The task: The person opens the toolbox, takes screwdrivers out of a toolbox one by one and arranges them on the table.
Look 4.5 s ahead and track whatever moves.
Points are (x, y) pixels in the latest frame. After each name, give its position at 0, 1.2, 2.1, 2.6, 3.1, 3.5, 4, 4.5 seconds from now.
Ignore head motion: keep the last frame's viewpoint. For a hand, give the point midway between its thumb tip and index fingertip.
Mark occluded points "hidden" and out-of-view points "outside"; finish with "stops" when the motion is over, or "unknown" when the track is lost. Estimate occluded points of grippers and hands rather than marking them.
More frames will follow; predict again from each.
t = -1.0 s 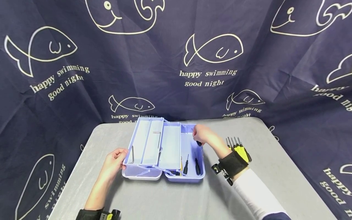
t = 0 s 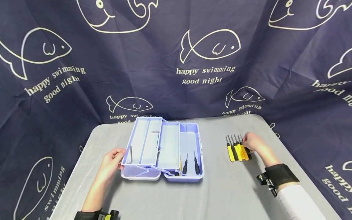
black-handled screwdriver: (185, 165) (185, 165) (185, 165) (185, 165) (185, 165) (185, 166) (189, 163) (192, 154)
right hand: (246, 145) (251, 148) (210, 130) (189, 148) (186, 158) (182, 162) (186, 161) (186, 144)

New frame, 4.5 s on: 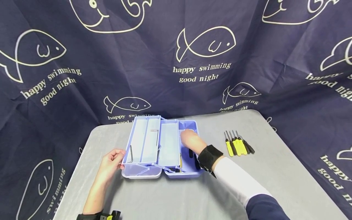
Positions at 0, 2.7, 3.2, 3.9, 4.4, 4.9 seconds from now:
black-handled screwdriver: (191, 152) hidden hidden hidden (252, 148) (252, 148)

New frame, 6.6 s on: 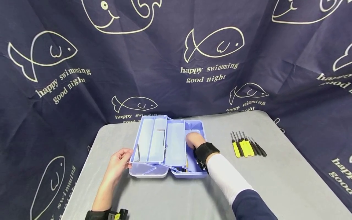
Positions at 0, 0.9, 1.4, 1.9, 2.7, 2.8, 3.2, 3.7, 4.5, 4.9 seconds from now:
black-handled screwdriver: hidden (203, 137) (233, 143) (262, 149) stops
right hand: (193, 146) (202, 135) unknown

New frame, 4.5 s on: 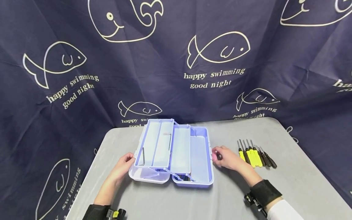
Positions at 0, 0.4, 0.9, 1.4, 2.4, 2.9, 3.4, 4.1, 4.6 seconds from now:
lavender toolbox with white lid and pink handle: (172, 155) (172, 156) (173, 155) (174, 154) (181, 152) (187, 151) (192, 153) (195, 154) (195, 154)
left hand: (133, 162) (133, 155) (134, 156) unknown
right hand: (212, 159) (214, 160) (215, 160) (218, 151) (216, 147) (216, 147) (215, 146) stops

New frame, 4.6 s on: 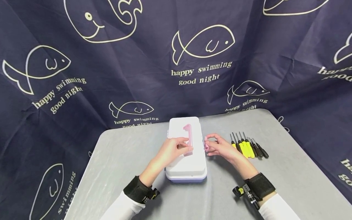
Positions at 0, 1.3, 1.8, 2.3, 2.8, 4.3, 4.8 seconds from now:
lavender toolbox with white lid and pink handle: (186, 150) (185, 150) (185, 150) (185, 150) (184, 150) (184, 148) (180, 145)
left hand: (189, 146) (186, 147) (186, 148) (185, 148) (164, 153) (156, 161) (152, 139)
right hand: (205, 141) (201, 145) (202, 145) (201, 145) (202, 124) (205, 128) (207, 146)

